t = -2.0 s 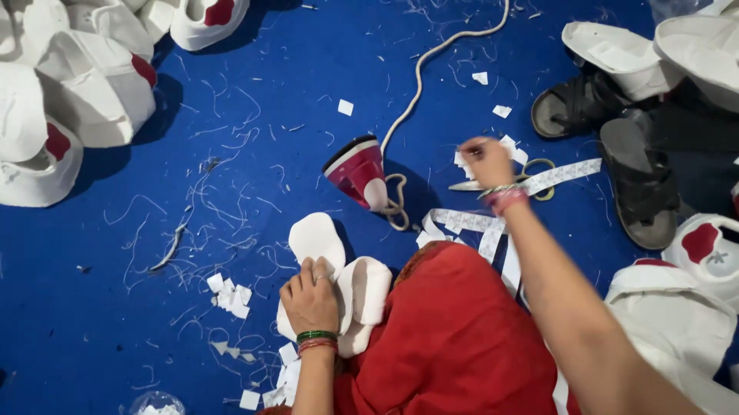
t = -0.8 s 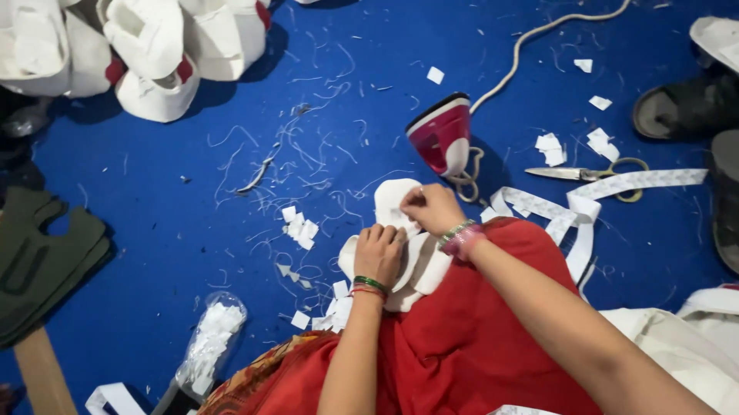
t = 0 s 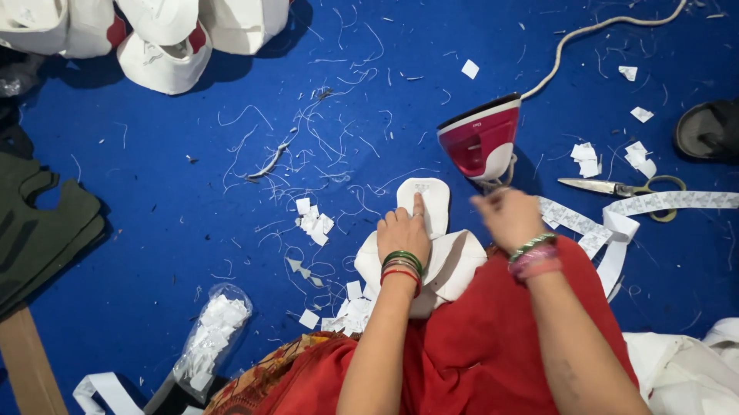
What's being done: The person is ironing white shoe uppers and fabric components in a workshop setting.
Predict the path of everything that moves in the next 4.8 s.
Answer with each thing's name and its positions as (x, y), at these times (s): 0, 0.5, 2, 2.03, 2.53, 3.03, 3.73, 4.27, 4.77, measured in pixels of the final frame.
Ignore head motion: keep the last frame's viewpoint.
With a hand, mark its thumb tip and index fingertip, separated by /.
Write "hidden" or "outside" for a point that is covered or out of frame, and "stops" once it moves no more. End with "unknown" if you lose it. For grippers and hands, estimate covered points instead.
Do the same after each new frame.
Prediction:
pink and white electric iron: (483, 141) (454, 159) (440, 152) (437, 161) (429, 146) (466, 142) (476, 126) (466, 130) (466, 130)
white shoe upper with red heel patch: (423, 251) (425, 254) (426, 251) (425, 250) (425, 253) (400, 245) hidden hidden hidden
left hand: (414, 225)/(415, 193) (417, 227)/(419, 195) (462, 260)/(431, 228) (462, 260)/(430, 228) (465, 238)/(416, 189) (388, 204)/(372, 188) unknown
right hand: (467, 200)/(485, 198) (451, 170)/(468, 143) (411, 180)/(429, 159) (409, 186)/(427, 164) (402, 156)/(426, 133) (454, 166)/(473, 153) (477, 151)/(509, 129) outside outside

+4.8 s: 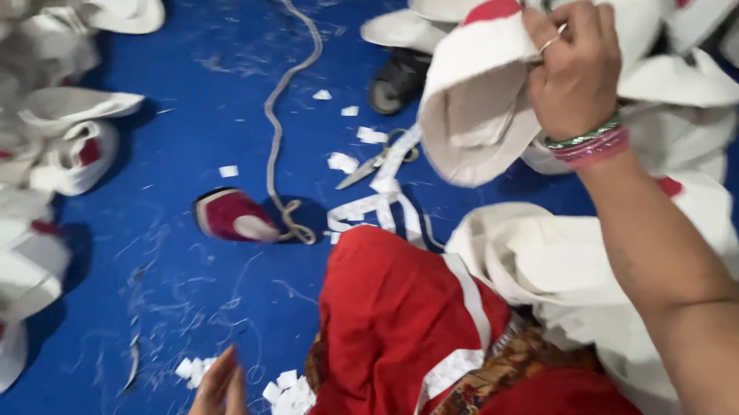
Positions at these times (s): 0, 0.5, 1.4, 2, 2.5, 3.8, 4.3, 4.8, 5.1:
pink and white electric iron: (236, 217) (236, 217) (236, 217) (236, 217) (236, 217) (236, 217) (236, 217) (236, 217) (201, 235)
white shoe upper with red heel patch: (485, 95) (230, 325) (282, 343) (275, 344) (278, 342) (275, 340) (278, 339) (282, 336) (283, 335)
long white printed label ribbon: (383, 194) (383, 194) (383, 194) (383, 194) (401, 194) (365, 196) stops
small white label: hidden hidden hidden hidden hidden (263, 303) (239, 298) stops
left hand: (266, 399)/(253, 371) (221, 376)/(176, 367) (267, 329)/(267, 331) (262, 340)/(254, 325) (267, 338)/(258, 323) (272, 324)/(268, 319) (263, 319)/(237, 305) stops
right hand: (556, 64)/(529, 22) (254, 284)/(235, 246) (301, 383)/(296, 375) (334, 219)/(328, 199) (431, 204)/(428, 183) (261, 297)/(259, 296) (242, 291)/(240, 291) (257, 247)/(270, 217) (219, 255)/(221, 226)

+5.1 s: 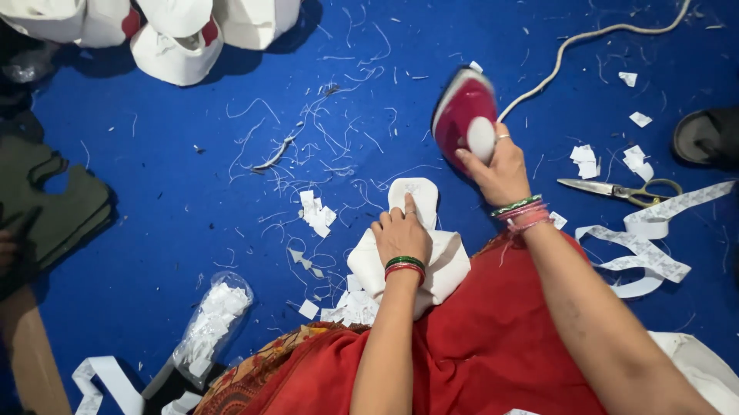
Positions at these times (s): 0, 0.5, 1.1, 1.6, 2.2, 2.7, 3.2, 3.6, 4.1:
pink and white electric iron: (466, 119) (452, 172) (447, 176) (452, 156) (432, 158) (465, 105) (482, 132) (514, 164) (514, 164)
white shoe upper with red heel patch: (410, 251) (406, 252) (410, 255) (410, 250) (412, 254) (408, 251) (410, 270) (391, 211) (420, 237)
small white label: (411, 189) hidden hidden hidden hidden (409, 192) (413, 205) (402, 129) (400, 169)
left hand: (410, 223)/(404, 193) (425, 219)/(409, 199) (454, 261)/(420, 219) (450, 257)/(419, 216) (452, 245)/(414, 201) (453, 227)/(404, 193) (427, 262)/(419, 232) (416, 289)/(425, 249) (255, 286)/(254, 272)
right hand: (459, 150)/(479, 127) (415, 191)/(433, 166) (408, 189)/(427, 170) (411, 181)/(428, 158) (395, 173)/(413, 153) (461, 117)/(490, 108) (467, 155)/(505, 141) (521, 257)/(493, 221) (484, 247)/(460, 214)

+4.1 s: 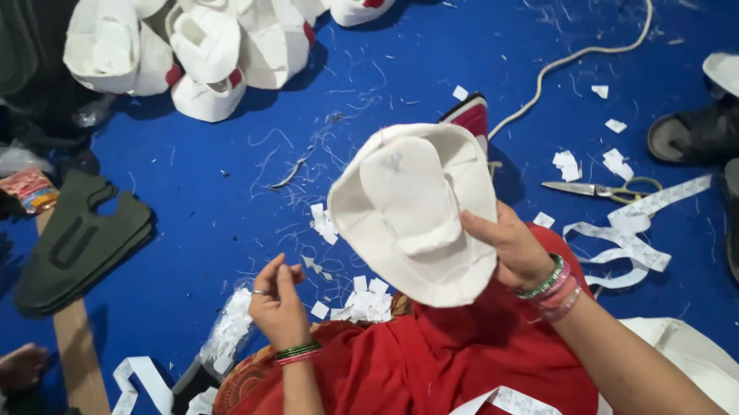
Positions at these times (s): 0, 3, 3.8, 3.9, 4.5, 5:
white shoe upper with red heel patch: (687, 357) (396, 222) (416, 236) (422, 257) (419, 260) (414, 264)
left hand: (282, 267)/(281, 256) (331, 243)/(290, 228) (421, 253)/(412, 244) (426, 269)/(414, 280) (409, 233)/(398, 207) (427, 249)/(424, 238)
right hand: (463, 214)/(446, 194) (441, 226)/(415, 208) (466, 207)/(446, 195) (487, 217)/(486, 179) (426, 336)/(429, 305) (545, 244)/(556, 236)

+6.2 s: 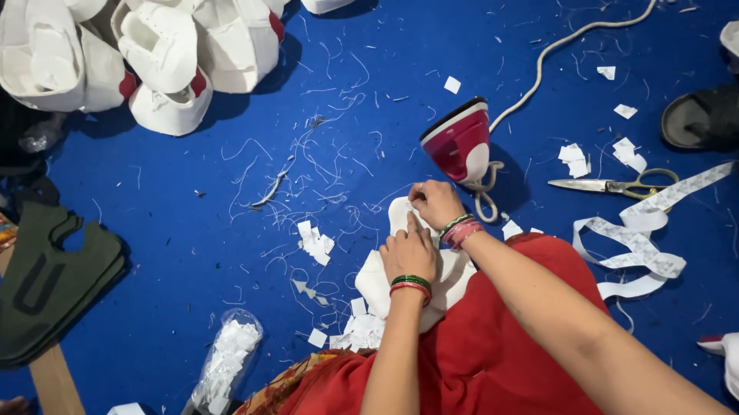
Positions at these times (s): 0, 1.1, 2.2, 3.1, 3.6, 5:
pink and white electric iron: (460, 142) (437, 184) (433, 187) (419, 189) (426, 113) (449, 143)
left hand: (426, 231)/(408, 212) (420, 233)/(403, 207) (474, 267)/(425, 234) (458, 238)/(407, 210) (456, 240)/(407, 211) (305, 268)/(299, 252)
right hand: (414, 201)/(412, 198) (406, 202)/(421, 180) (405, 197)/(422, 174) (393, 198)/(410, 175) (424, 124)/(445, 114) (662, 353)/(694, 316)

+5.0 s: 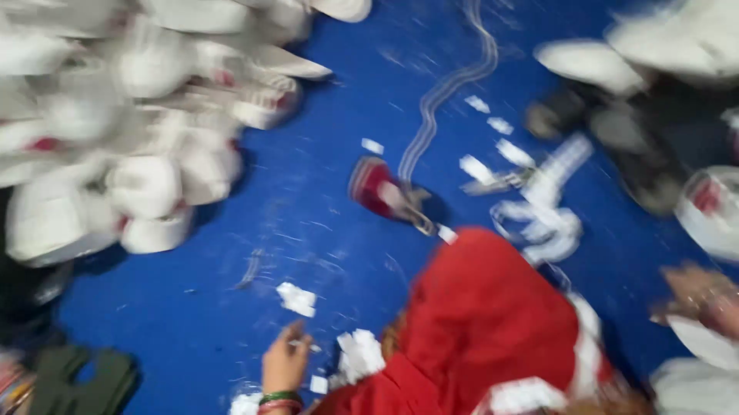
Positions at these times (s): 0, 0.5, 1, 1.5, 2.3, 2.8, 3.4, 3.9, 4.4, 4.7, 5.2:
white shoe upper with red heel patch: (704, 344) (702, 243) (385, 270) (384, 282) (387, 289) (390, 303) (389, 301) (395, 293) (391, 299) (393, 302) (399, 297)
small white label: hidden hidden hidden hidden hidden (535, 165) (452, 212) (406, 245) (382, 254) stops
left hand: (307, 337)/(299, 324) (381, 331)/(358, 291) (361, 314)/(348, 294) (390, 308)/(363, 284) (372, 278)/(358, 264) (381, 300)/(379, 286) (400, 297)/(397, 289) (411, 292)/(397, 271) (398, 274)/(383, 258) stops
right hand: (655, 313)/(664, 269) (706, 244)/(719, 227) (447, 252)/(435, 210) (426, 255)/(401, 263) (415, 280)/(409, 274) (538, 170)/(538, 162) (456, 214)/(456, 205) (409, 244)/(408, 240) (386, 249)/(385, 249) (390, 250)/(386, 249) (385, 213)/(396, 194)

